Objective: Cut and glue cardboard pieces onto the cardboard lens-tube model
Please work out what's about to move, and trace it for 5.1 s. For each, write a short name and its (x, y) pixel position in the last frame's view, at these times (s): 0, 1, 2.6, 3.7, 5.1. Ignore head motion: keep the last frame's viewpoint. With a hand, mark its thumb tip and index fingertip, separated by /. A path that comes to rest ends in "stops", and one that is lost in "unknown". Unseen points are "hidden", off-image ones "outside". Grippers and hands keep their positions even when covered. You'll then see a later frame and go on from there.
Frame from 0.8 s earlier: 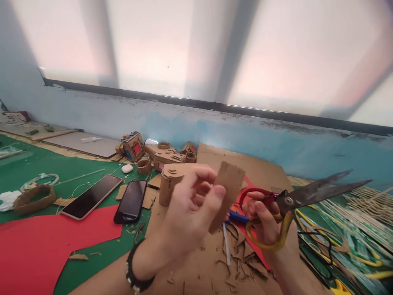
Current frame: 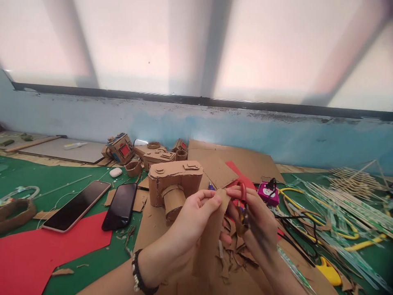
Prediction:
scissors with red and yellow handles: (249, 221) (235, 228) (256, 208) (238, 225) (242, 224)
cardboard strip: (210, 231) (208, 228) (214, 213) (213, 223) (219, 215)
left hand: (227, 195)/(221, 199) (230, 196)/(222, 204) (233, 199)/(217, 195) (233, 201)/(223, 209) (233, 200)/(227, 206)
right hand: (230, 200)/(226, 193) (230, 203)/(226, 202) (227, 197)/(224, 188) (236, 201)/(225, 193) (225, 208)/(221, 192)

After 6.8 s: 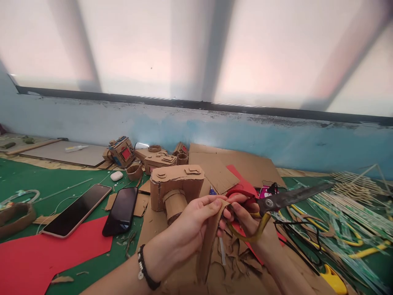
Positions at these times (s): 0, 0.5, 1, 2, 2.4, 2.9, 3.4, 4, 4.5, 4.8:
scissors with red and yellow handles: (269, 203) (266, 207) (265, 208) (263, 210) (260, 208) (277, 217) (307, 224) (300, 208) (249, 214) (275, 195)
cardboard strip: (211, 233) (211, 237) (209, 236) (219, 211) (216, 209) (211, 243) (218, 237) (230, 224) (215, 232) (236, 209)
left hand: (229, 201)/(229, 203) (227, 201)/(223, 205) (227, 199)/(221, 204) (229, 198)/(218, 201) (231, 199)/(221, 211) (232, 198)/(229, 224) (235, 209)/(229, 228) (243, 235)/(222, 225) (228, 245)/(214, 233) (229, 215)/(237, 209)

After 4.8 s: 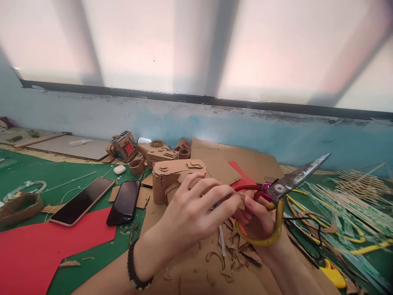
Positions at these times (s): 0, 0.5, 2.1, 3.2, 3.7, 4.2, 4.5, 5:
scissors with red and yellow handles: (278, 189) (262, 201) (277, 191) (271, 243) (278, 245) (287, 247) (291, 254) (288, 222)
cardboard strip: (238, 202) (217, 198) (225, 201) (219, 194) (222, 196) (223, 197) (225, 199) (230, 197)
left hand: (231, 207)/(239, 201) (220, 198)/(219, 204) (230, 204)/(229, 200) (220, 194)/(231, 199) (223, 198)/(233, 202) (226, 199)/(234, 200) (224, 197)/(231, 202) (227, 193)/(233, 206)
right hand: (242, 196)/(246, 212) (226, 200)/(227, 202) (239, 189)/(234, 184) (240, 197)/(239, 184) unknown

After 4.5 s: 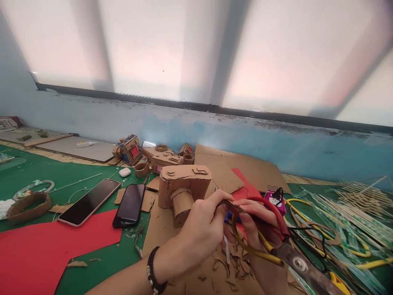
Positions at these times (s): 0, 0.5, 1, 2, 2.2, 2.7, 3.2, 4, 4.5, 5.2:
scissors with red and yellow handles: (295, 261) (291, 229) (267, 226) (259, 211) (258, 209) (251, 211) (248, 218) (229, 156) (225, 172) (209, 180)
cardboard strip: (230, 205) (234, 203) (226, 192) (234, 207) (203, 169) (188, 163) (181, 163) (194, 169) (199, 196) (197, 183)
left hand: (229, 203)/(236, 208) (232, 199)/(237, 212) (224, 189)/(226, 185) (228, 202)/(235, 197) (202, 174)/(210, 166) (180, 181)/(188, 164) (178, 179)/(174, 153) (183, 185)/(192, 171) (168, 174)/(172, 167) (191, 184)/(186, 177)
right hand: (240, 209)/(239, 209) (245, 198)/(245, 201) (231, 199)/(234, 192) unknown

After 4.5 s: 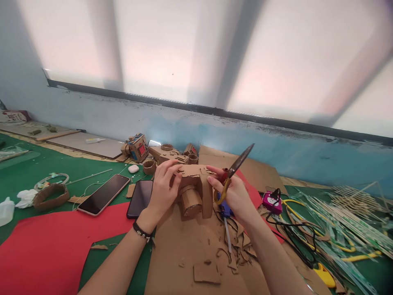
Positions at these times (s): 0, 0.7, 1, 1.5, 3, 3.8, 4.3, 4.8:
scissors with red and yellow handles: (231, 172) (215, 178) (226, 181) (222, 205) (217, 222) (223, 227) (224, 244) (221, 228)
cardboard strip: (207, 193) (204, 181) (204, 181) (210, 177) (206, 182) (214, 191) (216, 181) (211, 170)
cardboard camera model with lens tube: (191, 186) (189, 187) (188, 188) (194, 182) (196, 176) stops
left hand: (178, 172)/(182, 165) (199, 182)/(195, 175) (201, 182)/(202, 168) (204, 182)/(210, 172) (202, 194)/(211, 187) (208, 193)/(207, 177) (214, 207)/(216, 189) (210, 199)/(208, 185)
right hand: (207, 176)/(205, 168) (207, 179)/(204, 164) (207, 176)/(204, 167) (213, 185)/(215, 168) (211, 191)/(212, 179) (220, 195)/(221, 184) (219, 205)/(214, 203) (215, 197)/(211, 190)

